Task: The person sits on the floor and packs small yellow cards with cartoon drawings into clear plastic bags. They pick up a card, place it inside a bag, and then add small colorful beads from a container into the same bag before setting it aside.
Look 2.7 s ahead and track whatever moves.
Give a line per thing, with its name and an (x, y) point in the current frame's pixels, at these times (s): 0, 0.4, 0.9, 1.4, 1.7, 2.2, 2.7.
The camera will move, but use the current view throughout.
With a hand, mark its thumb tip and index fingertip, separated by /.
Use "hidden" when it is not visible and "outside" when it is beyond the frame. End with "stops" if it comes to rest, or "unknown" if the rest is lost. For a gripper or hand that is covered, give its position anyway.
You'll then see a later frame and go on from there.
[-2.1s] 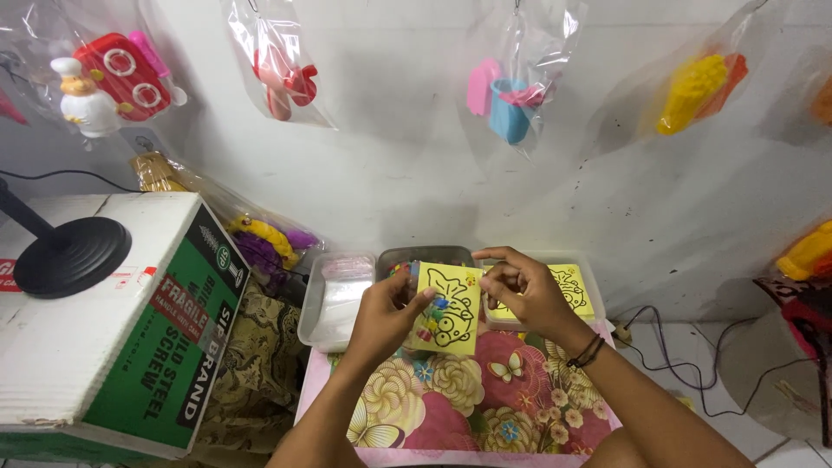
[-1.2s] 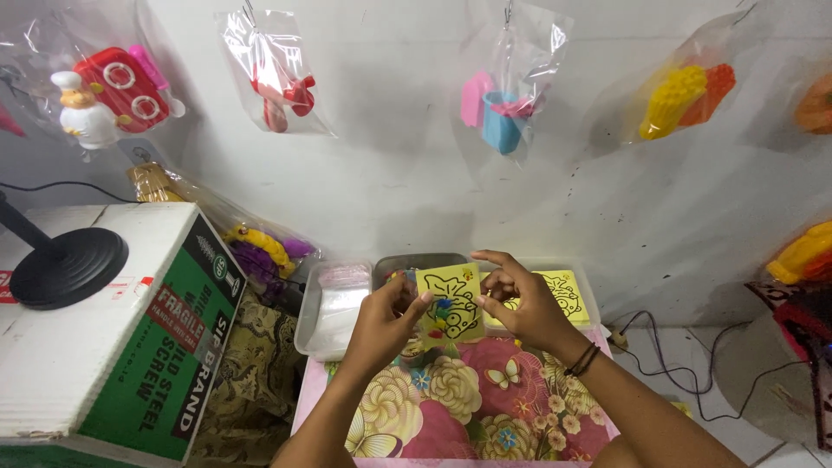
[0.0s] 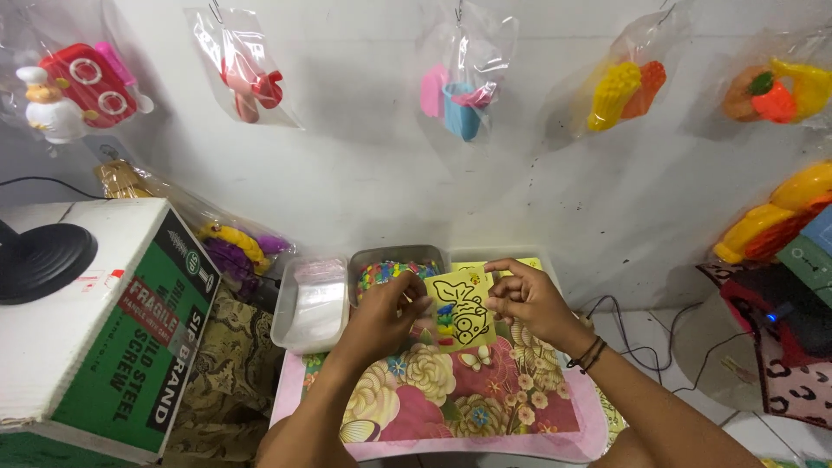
clear packet with yellow fish card and beads: (459, 309) (463, 311) (456, 303) (452, 299) (447, 299) (440, 302) (438, 303)
left hand: (426, 303)/(426, 296) (429, 303)/(428, 299) (421, 292)/(417, 291) (418, 296)/(413, 294) (413, 297)/(409, 294) (406, 298)/(402, 295) (403, 293)/(399, 294)
right hand: (488, 304)/(482, 270) (493, 307)/(485, 283) (490, 323)/(478, 262) (481, 314)/(474, 254) (474, 309)/(465, 253) (460, 298)/(452, 251) (453, 289)/(445, 258)

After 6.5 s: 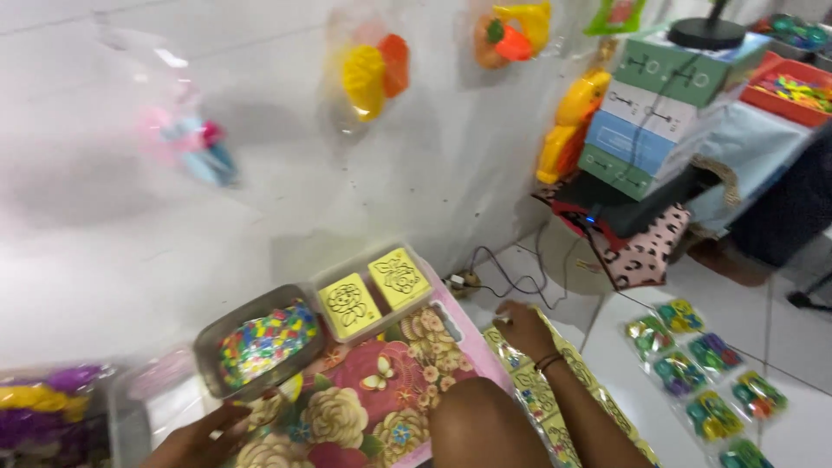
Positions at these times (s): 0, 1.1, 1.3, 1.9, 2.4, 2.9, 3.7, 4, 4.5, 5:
clear plastic bag: (170, 403) (170, 403) (170, 403) (186, 415) (20, 459) (140, 458) (227, 387) (250, 380) (258, 388) (214, 397)
left hand: (229, 405)/(249, 413) (244, 412)/(259, 393) (247, 408)/(259, 392) (231, 389)/(239, 382) (248, 387)/(224, 356) (273, 370)/(274, 367) (293, 349)/(299, 358) (307, 365)/(305, 342) (345, 382)/(340, 388) (333, 383)/(316, 387)
right hand: (495, 321)/(495, 316) (382, 423)/(396, 406) (384, 432)/(405, 412) (365, 442)/(389, 411) (331, 428)/(355, 408) (306, 390)/(312, 340) (360, 320)/(366, 329) (361, 334)/(388, 337) (347, 342)/(365, 356) (335, 331)/(341, 341)

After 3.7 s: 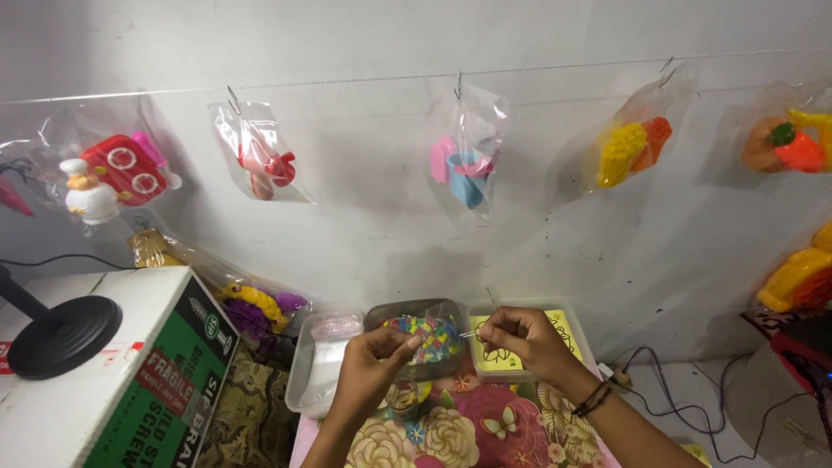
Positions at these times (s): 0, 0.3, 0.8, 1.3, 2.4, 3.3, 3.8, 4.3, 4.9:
clear plastic bag: (445, 341) (457, 342) (454, 352) (438, 345) (416, 354) (416, 355) (411, 375) stops
yellow card with fish drawing: (560, 331) (560, 331) (560, 331) (560, 331) (560, 331) (560, 331) (560, 331) (560, 331) (540, 335)
left hand: (420, 339)/(420, 348) (434, 356)/(427, 336) (455, 385)/(447, 388) (442, 382)/(427, 380) (413, 337)/(446, 350) (418, 358)/(405, 360) (415, 364)/(399, 361) stops
right hand: (481, 330)/(483, 342) (476, 345)/(501, 356) (466, 348)/(477, 366) (465, 333)/(464, 345) (458, 365)/(460, 378) (513, 333)/(504, 330) (534, 359)/(546, 345) (533, 356)/(545, 336) (545, 354)/(541, 340)

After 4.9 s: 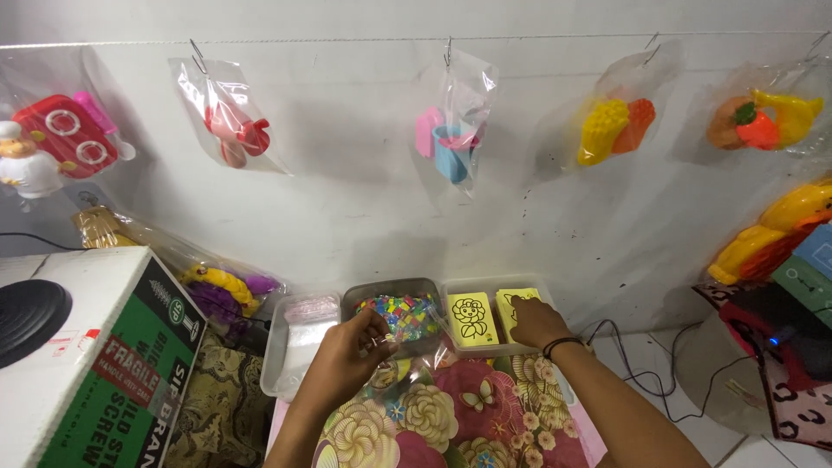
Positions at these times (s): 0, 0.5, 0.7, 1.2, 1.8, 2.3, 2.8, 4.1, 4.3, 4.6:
yellow card with fish drawing: (519, 311) (520, 290) (518, 298) (485, 305) (484, 308) (484, 314) (482, 321) (472, 339) (471, 342) (467, 348)
right hand: (521, 330)/(516, 316) (545, 299)/(529, 275) (526, 288)/(510, 295) (503, 296)/(484, 281) (488, 298)/(476, 281) (489, 300)/(475, 284) (482, 307)/(467, 295) (469, 321)/(457, 311) (467, 324)/(452, 312) (468, 332)/(442, 304)

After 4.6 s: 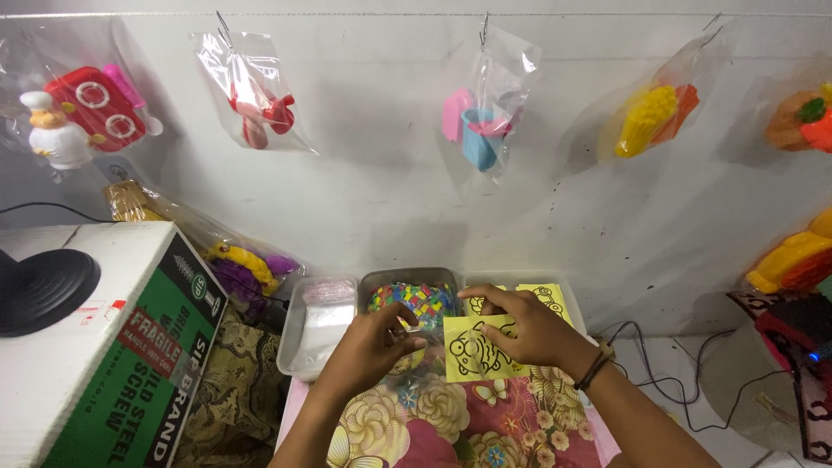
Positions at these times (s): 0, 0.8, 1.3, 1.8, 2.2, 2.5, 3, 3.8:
clear plastic bag: (422, 355) (425, 348) (425, 358) (431, 364) (441, 359) (444, 350) (446, 351) (440, 374)
yellow card with fish drawing: (485, 348) (486, 336) (476, 352) (462, 355) (459, 352) (460, 344) (448, 348) (439, 375)
left hand: (425, 342)/(414, 331) (420, 339)/(406, 326) (428, 350)/(417, 339) (433, 351)/(424, 354) (435, 350)/(425, 352) (428, 336)/(421, 344) (431, 338)/(421, 343) (443, 348)/(430, 350)
right hand: (485, 328)/(460, 298) (490, 317)/(470, 283) (476, 337)/(452, 300) (466, 341)/(440, 308) (458, 338)/(447, 293) (469, 321)/(455, 296) (461, 329)/(475, 341) (452, 361)/(487, 358)

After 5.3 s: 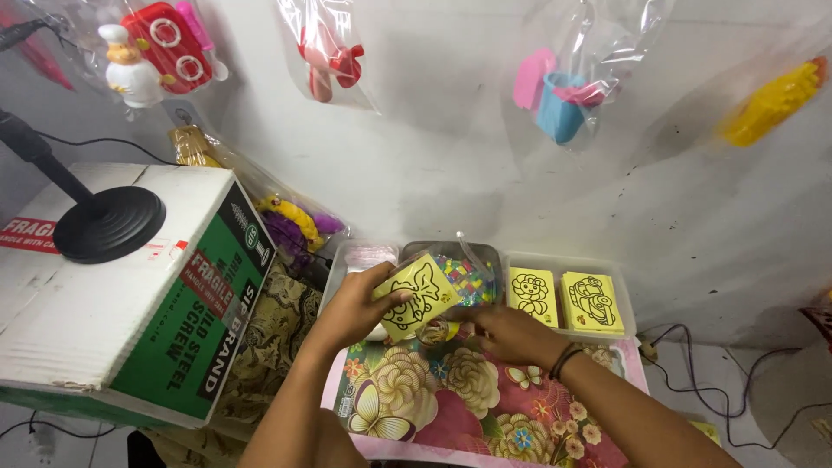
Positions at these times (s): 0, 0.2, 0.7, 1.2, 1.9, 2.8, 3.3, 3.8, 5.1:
clear plastic bag: (422, 292) (424, 292) (426, 296) (426, 300) (414, 301) (447, 320) (455, 341) (476, 360) (477, 344)
yellow card with fish drawing: (415, 296) (416, 296) (419, 301) (418, 304) (406, 305) (440, 321) (448, 343) (471, 362) (468, 348)
left hand: (411, 299)/(407, 286) (417, 298)/(411, 284) (416, 299)/(410, 288) (414, 303)/(408, 293) (404, 310)/(401, 293) (430, 335)/(430, 307) (439, 341)/(436, 318) (471, 364)/(470, 335) (467, 335)/(464, 335)
right hand: (473, 340)/(451, 322) (453, 339)/(436, 325) (437, 345)/(447, 351) (444, 346)/(451, 347) (494, 323)/(494, 326) (559, 316)/(550, 309) (545, 314)/(536, 307) (519, 334)/(513, 328) (490, 335)/(489, 326)

